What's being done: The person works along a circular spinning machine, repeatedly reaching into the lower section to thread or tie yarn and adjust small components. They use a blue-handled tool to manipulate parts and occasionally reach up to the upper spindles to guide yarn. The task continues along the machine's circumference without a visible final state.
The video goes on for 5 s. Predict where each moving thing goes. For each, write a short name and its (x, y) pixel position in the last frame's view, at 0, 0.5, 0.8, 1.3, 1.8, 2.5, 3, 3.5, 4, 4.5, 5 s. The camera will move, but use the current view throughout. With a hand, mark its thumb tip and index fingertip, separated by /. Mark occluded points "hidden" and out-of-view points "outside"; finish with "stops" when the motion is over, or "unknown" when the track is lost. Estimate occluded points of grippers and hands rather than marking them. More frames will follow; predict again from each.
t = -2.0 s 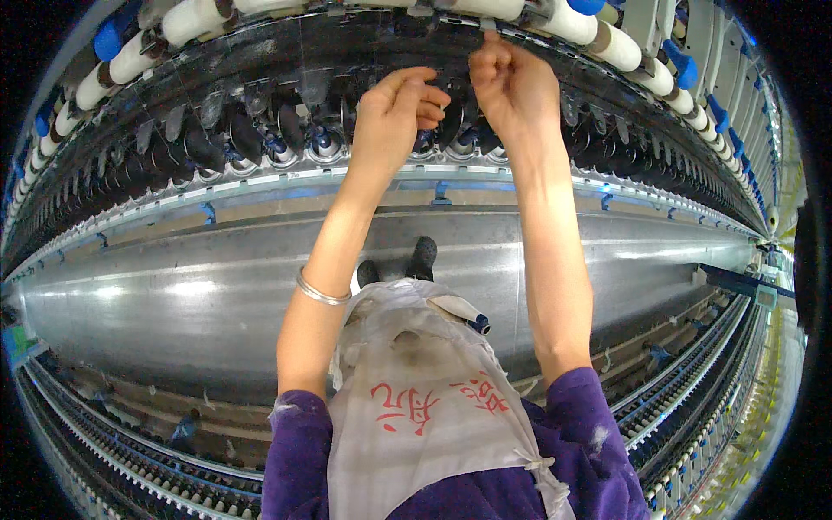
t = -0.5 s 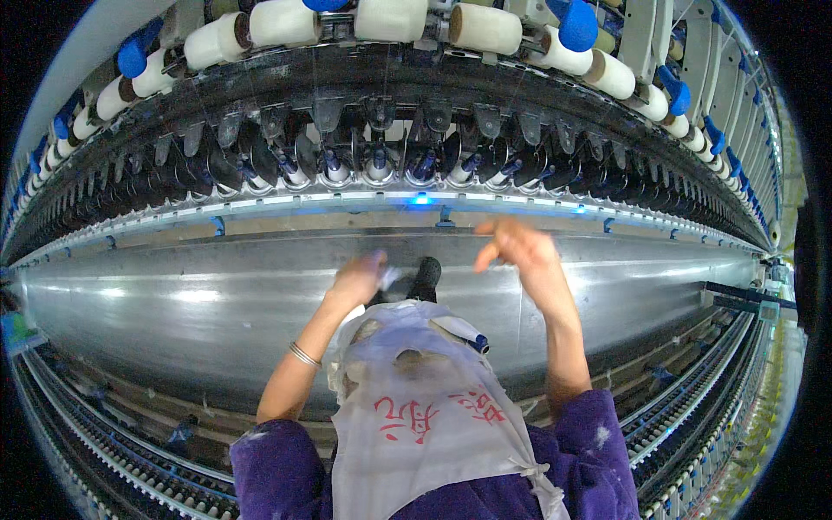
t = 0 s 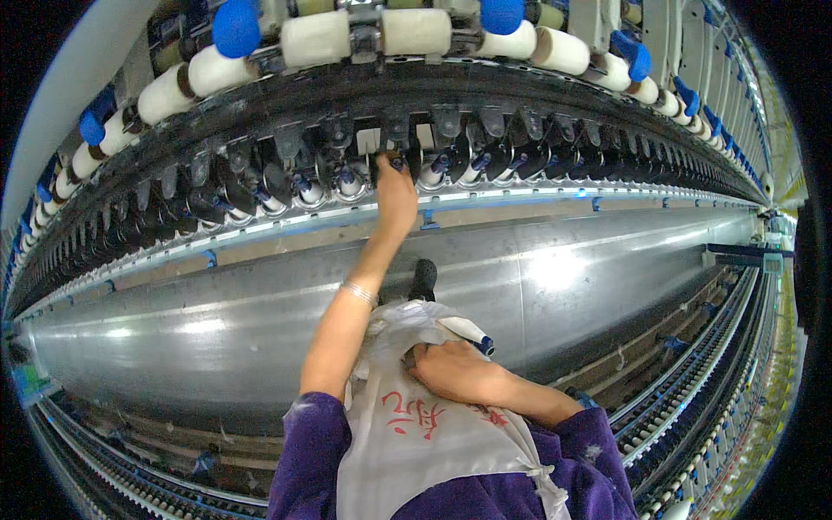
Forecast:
blue bobbin with white yarn: (397, 164) (326, 284) (284, 290) (321, 287) (353, 339) (207, 276) (412, 148) (397, 176) (385, 177) (411, 153) (402, 149)
left hand: (410, 161)/(393, 148) (208, 188)/(238, 225) (201, 205)/(223, 227) (284, 182)/(317, 180) (331, 349)/(331, 345) (213, 285)/(201, 275) (410, 159)/(401, 134) (386, 231)/(381, 216) (377, 200)/(373, 175) (409, 161)/(413, 131) (401, 159)/(412, 131)
right hand: (417, 374)/(426, 363) (409, 220)/(405, 168) (381, 255)/(380, 224) (366, 291)/(357, 280) (510, 182)/(504, 187) (402, 197)/(405, 183) (464, 49)/(453, 62) (458, 144)/(457, 139) outside (454, 240)/(440, 224) (393, 378)/(388, 374)

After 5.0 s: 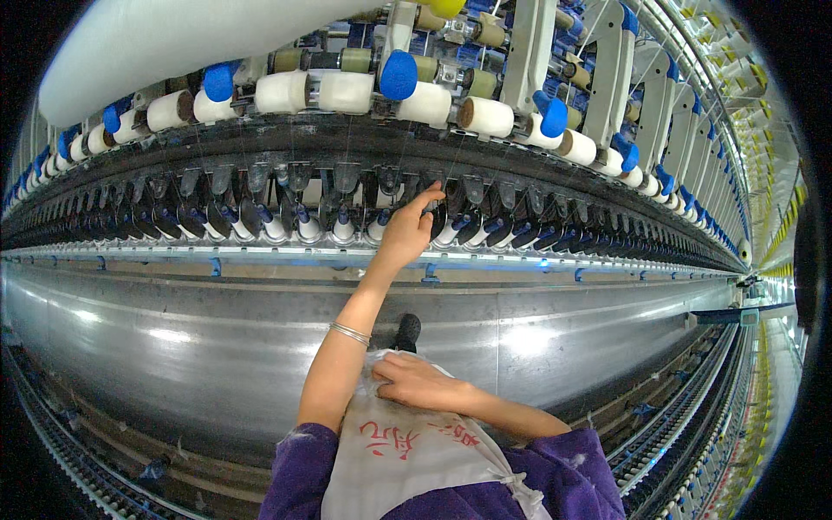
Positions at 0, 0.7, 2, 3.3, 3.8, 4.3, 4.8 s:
blue bobbin with white yarn: (430, 208) (376, 228) hidden hidden hidden hidden hidden
blue bobbin with white yarn: hidden hidden hidden (636, 276) (613, 331) (620, 326) (604, 322)
left hand: (429, 216)/(441, 195) (357, 182)/(367, 176) (371, 356)/(361, 349) (629, 224)/(632, 247) (584, 287)/(600, 302) (612, 269)/(615, 287) (603, 268)/(603, 284)
right hand: (394, 399)/(389, 396) (418, 352)/(410, 346) (446, 407)/(444, 403) (626, 260)/(629, 244) (586, 280)/(583, 273) (619, 322)/(615, 316) (624, 323)/(625, 320)

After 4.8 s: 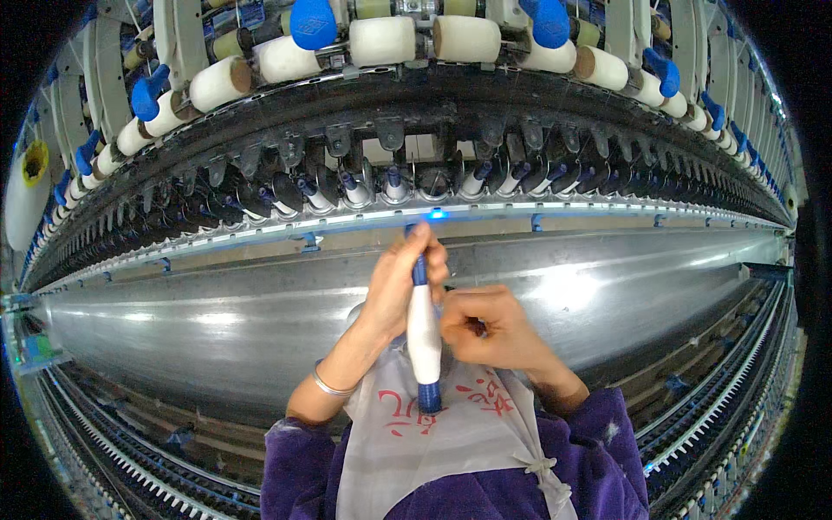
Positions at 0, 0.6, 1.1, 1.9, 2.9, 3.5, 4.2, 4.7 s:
blue bobbin with white yarn: (424, 325) (432, 313) (448, 301) (249, 301) (221, 251) (248, 262) (444, 156) (451, 170)
left hand: (418, 226)/(439, 253) (423, 256)/(445, 293) (440, 253)/(454, 267) (229, 256)/(232, 261) (228, 244)/(217, 234) (248, 251)/(242, 242) (416, 175)/(409, 149) (443, 184)/(430, 155)
right hand: (451, 335)/(455, 331) (459, 323)/(458, 322) (453, 294)/(463, 302) (418, 228)/(430, 198) (424, 234)/(438, 193) (428, 203)/(443, 191) (450, 156)/(455, 144) (518, 99)/(502, 90)

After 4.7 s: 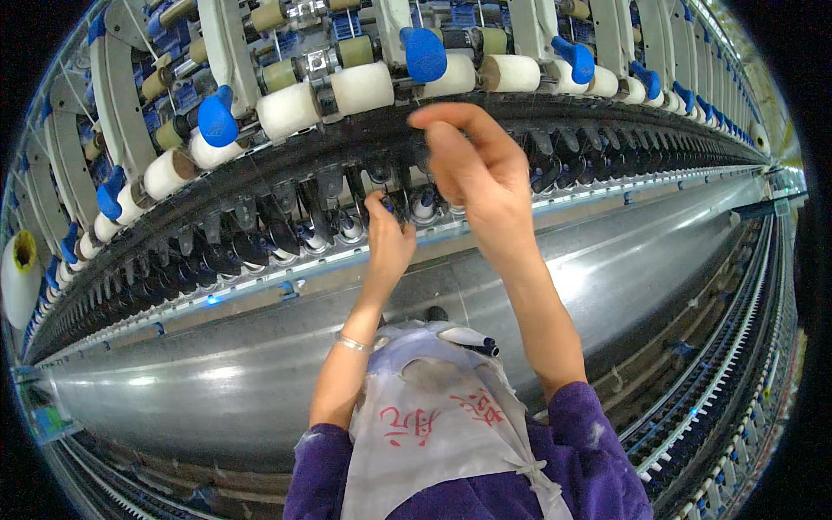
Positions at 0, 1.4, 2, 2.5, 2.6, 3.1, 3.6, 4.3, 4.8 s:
blue bobbin with white yarn: (389, 208) (333, 224) (333, 224) (333, 224) (333, 224) (277, 200) (248, 352) (325, 311) (343, 287)
left hand: (396, 215)/(378, 191) (388, 344)/(389, 343) (355, 240)/(342, 226) (180, 312)/(193, 303) (277, 279)/(291, 275) (254, 189)/(234, 183) (252, 336)/(259, 353) (335, 293)/(325, 284) (358, 256)/(360, 239)
right hand: (417, 136)/(407, 127) (363, 28)/(366, 23) (371, 39)/(375, 32) (323, 163)/(324, 145) (362, 244)/(357, 233) (416, 317)/(417, 310) (363, 262)/(369, 211) (364, 244)/(361, 244) (364, 233)/(362, 265)

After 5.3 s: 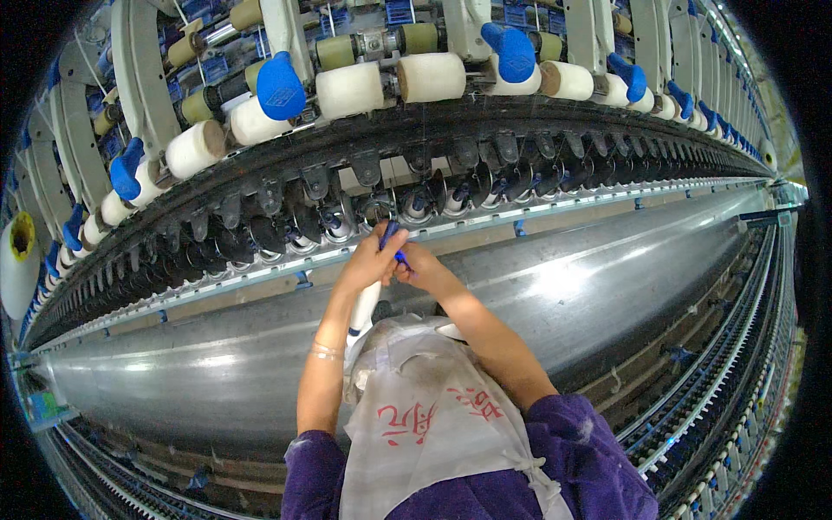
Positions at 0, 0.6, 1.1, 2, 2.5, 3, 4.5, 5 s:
blue bobbin with white yarn: (370, 286) (402, 396) (384, 339) (249, 342) (350, 216) (354, 285) (258, 310) (246, 342)
left hand: (400, 236)/(402, 238) (409, 420)/(425, 370) (386, 367)/(387, 351) (225, 310)/(229, 312) (347, 221)/(335, 203) (236, 203)/(285, 214) (267, 321)/(263, 313) (232, 310)/(230, 308)
right hand: (390, 237)/(389, 256) (443, 400)/(435, 375) (542, 260)/(528, 285) (383, 237)/(387, 221) (355, 176)/(380, 198) (358, 312)/(357, 262) (538, 222)/(531, 220) (386, 233)/(387, 219)

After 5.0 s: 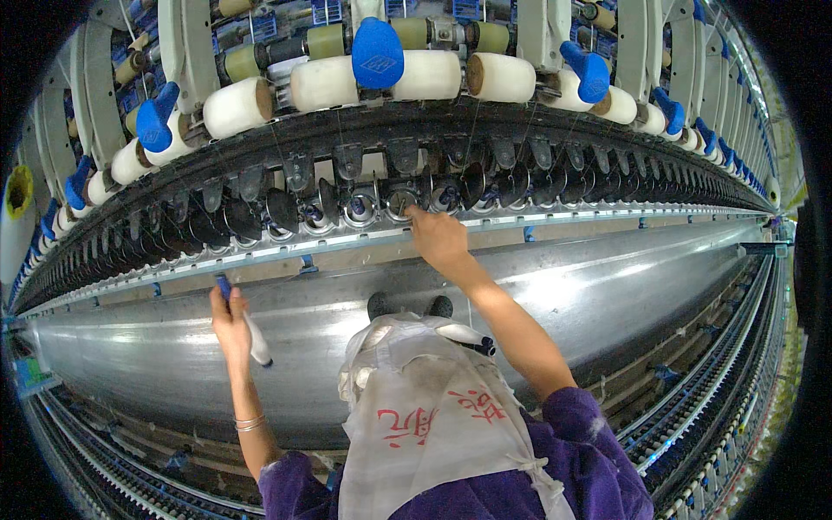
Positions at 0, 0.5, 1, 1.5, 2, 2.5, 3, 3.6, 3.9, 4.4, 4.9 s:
blue bobbin with white yarn: (246, 325) (407, 172) (404, 195) (401, 201) (401, 201) (401, 201) (401, 201) hidden hidden hidden hidden
left hand: (234, 289)/(231, 286) (410, 194)/(404, 167) (409, 200)/(401, 184) (358, 305)/(352, 297) (385, 290)/(384, 281) (296, 128)/(315, 126) (437, 291)/(430, 287) (549, 346)/(548, 345) (572, 356)/(570, 353) (616, 357)/(608, 354) (638, 393)/(629, 393)
right hand: (406, 222)/(408, 208) (430, 114)/(424, 125) (481, 80)/(494, 76) (439, 239)/(435, 235) (425, 47)/(424, 35) (473, 353)/(473, 353) (484, 338)/(487, 336) (565, 370)/(567, 367) (577, 402)/(595, 391) (611, 398)/(612, 395) (652, 407)/(651, 402)

